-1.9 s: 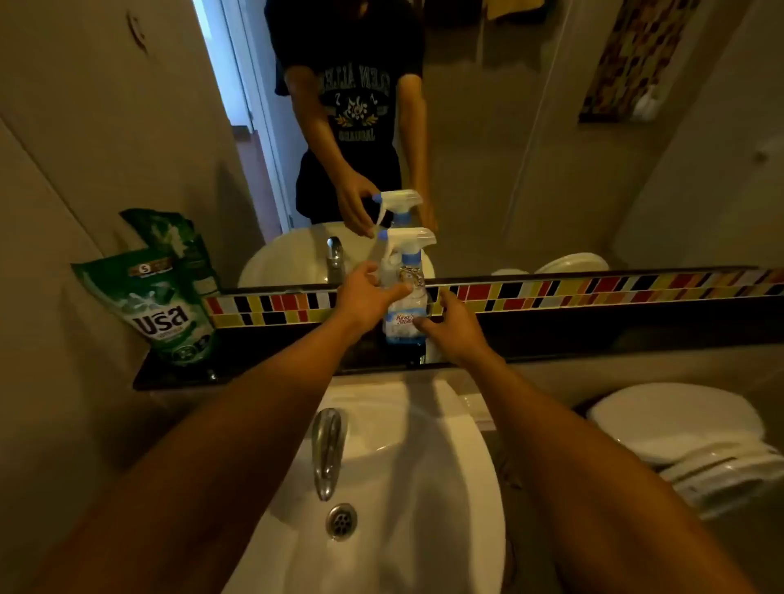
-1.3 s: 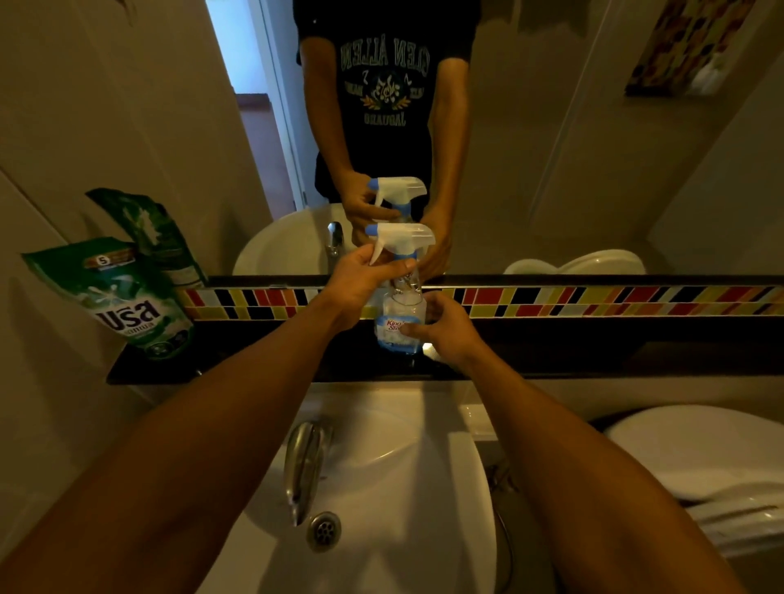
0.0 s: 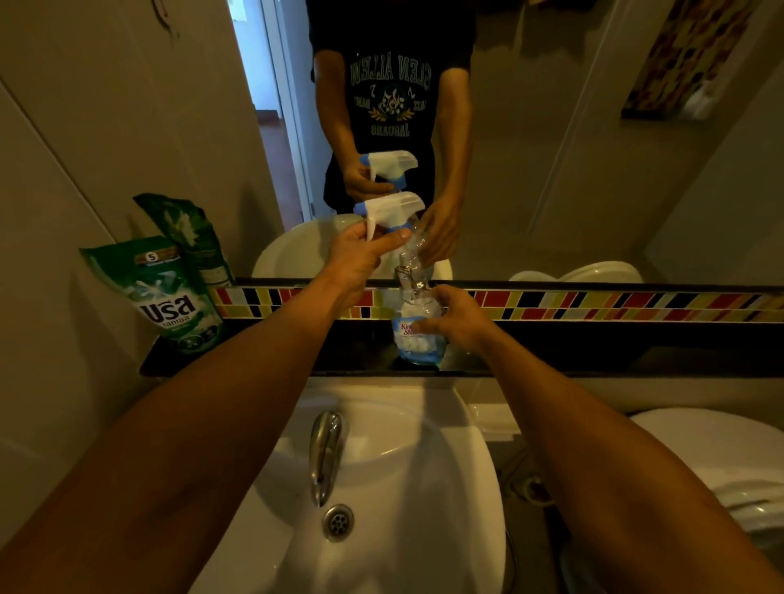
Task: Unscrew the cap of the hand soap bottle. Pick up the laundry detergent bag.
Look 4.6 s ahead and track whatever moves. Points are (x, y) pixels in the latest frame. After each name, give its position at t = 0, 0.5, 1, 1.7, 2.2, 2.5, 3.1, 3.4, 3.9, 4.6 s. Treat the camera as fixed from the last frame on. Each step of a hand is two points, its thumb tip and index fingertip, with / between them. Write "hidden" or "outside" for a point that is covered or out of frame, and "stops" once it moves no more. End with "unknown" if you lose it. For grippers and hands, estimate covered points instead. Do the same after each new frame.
white and blue spray cap with tube: (392, 211) (314, 206) (259, 211) (278, 287) (285, 323) (286, 329) (289, 336) (285, 341) stops
clear soap bottle with blue label: (418, 323) (436, 324) (447, 320) (443, 315) (432, 313) (427, 312) (428, 309) stops
left hand: (407, 237)/(398, 228) (339, 220)/(322, 212) (288, 215)/(265, 213) (270, 288)/(270, 286) (286, 322)/(283, 331) (283, 332)/(277, 336) (277, 339)/(266, 347) (275, 336)/(255, 334) (188, 338)/(166, 325) (124, 306)/(121, 302)
right hand: (415, 326)/(420, 299) (430, 335)/(434, 305) (443, 328)/(449, 296) (440, 321)/(449, 295) (434, 319)/(441, 295) (432, 318)/(439, 292) (428, 323)/(456, 293) (440, 317)/(461, 307) (319, 326)/(333, 299) (192, 292)/(193, 277)

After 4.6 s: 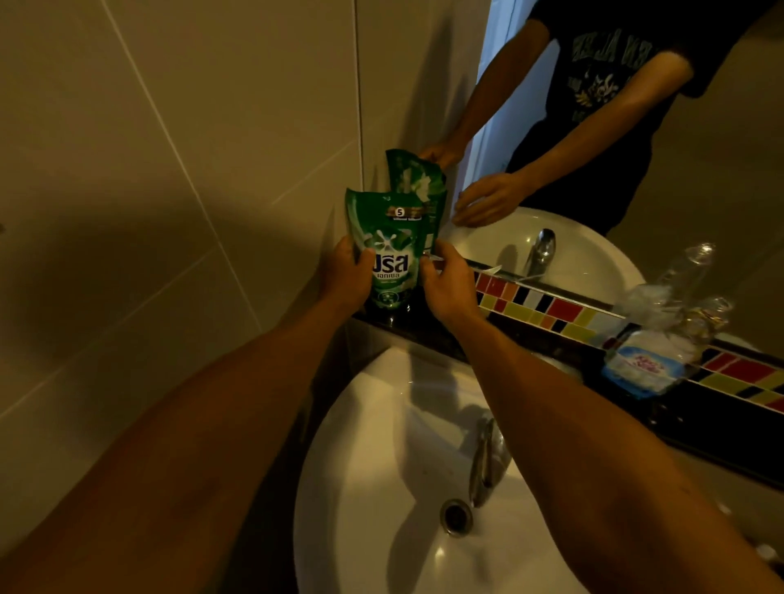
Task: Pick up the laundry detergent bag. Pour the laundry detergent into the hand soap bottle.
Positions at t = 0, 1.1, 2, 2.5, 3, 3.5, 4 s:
green laundry detergent bag: (388, 250) (445, 261) (617, 300) (628, 282) (622, 289) (622, 284) (623, 275)
left hand: (369, 251)/(361, 245) (408, 242)/(412, 241) (603, 261)/(607, 264) (633, 239)/(621, 240) (642, 241)/(636, 245) (652, 235)/(650, 239) (663, 226)/(669, 229)
right hand: (426, 256)/(427, 241) (492, 258)/(483, 262) (702, 315)/(683, 308) (649, 325)/(645, 315) (637, 339)/(627, 326) (634, 334)/(625, 323) (626, 328)/(617, 319)

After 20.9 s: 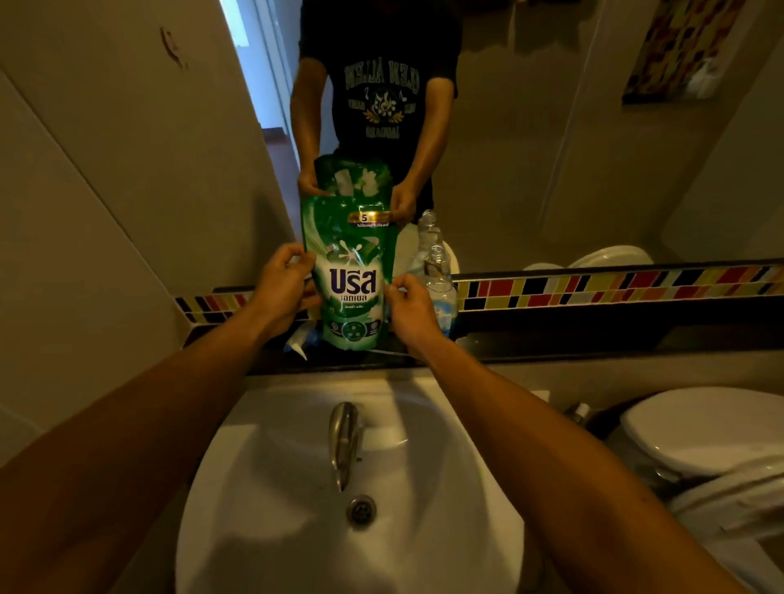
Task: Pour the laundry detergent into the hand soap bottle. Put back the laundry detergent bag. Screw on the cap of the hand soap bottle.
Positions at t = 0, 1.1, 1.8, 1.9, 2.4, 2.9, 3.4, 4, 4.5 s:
white and blue spray cap with tube: (302, 337) (302, 337) (302, 337) (302, 337) (302, 337) (302, 337) (310, 326) (310, 316) (302, 221)
clear soap bottle with blue label: (439, 296) (439, 296) (439, 296) (439, 296) (439, 296) (439, 296) (435, 299) (433, 304) (425, 312)
green laundry detergent bag: (353, 272) (194, 299) stops
left hand: (313, 256)/(318, 254) (155, 305)/(154, 302) (149, 308)/(156, 306) (149, 316)/(153, 312) (270, 342)/(266, 347) (337, 335)/(317, 325) (324, 322)/(301, 333) (319, 316)/(302, 327) (316, 232)/(319, 238)
right hand: (390, 285)/(387, 291) (240, 302)/(234, 305) (234, 302)/(231, 303) (239, 304)/(235, 301) (336, 320)/(338, 312) (429, 315)/(466, 288) (428, 307)/(447, 281) (425, 312)/(440, 287) (418, 325)/(431, 300)

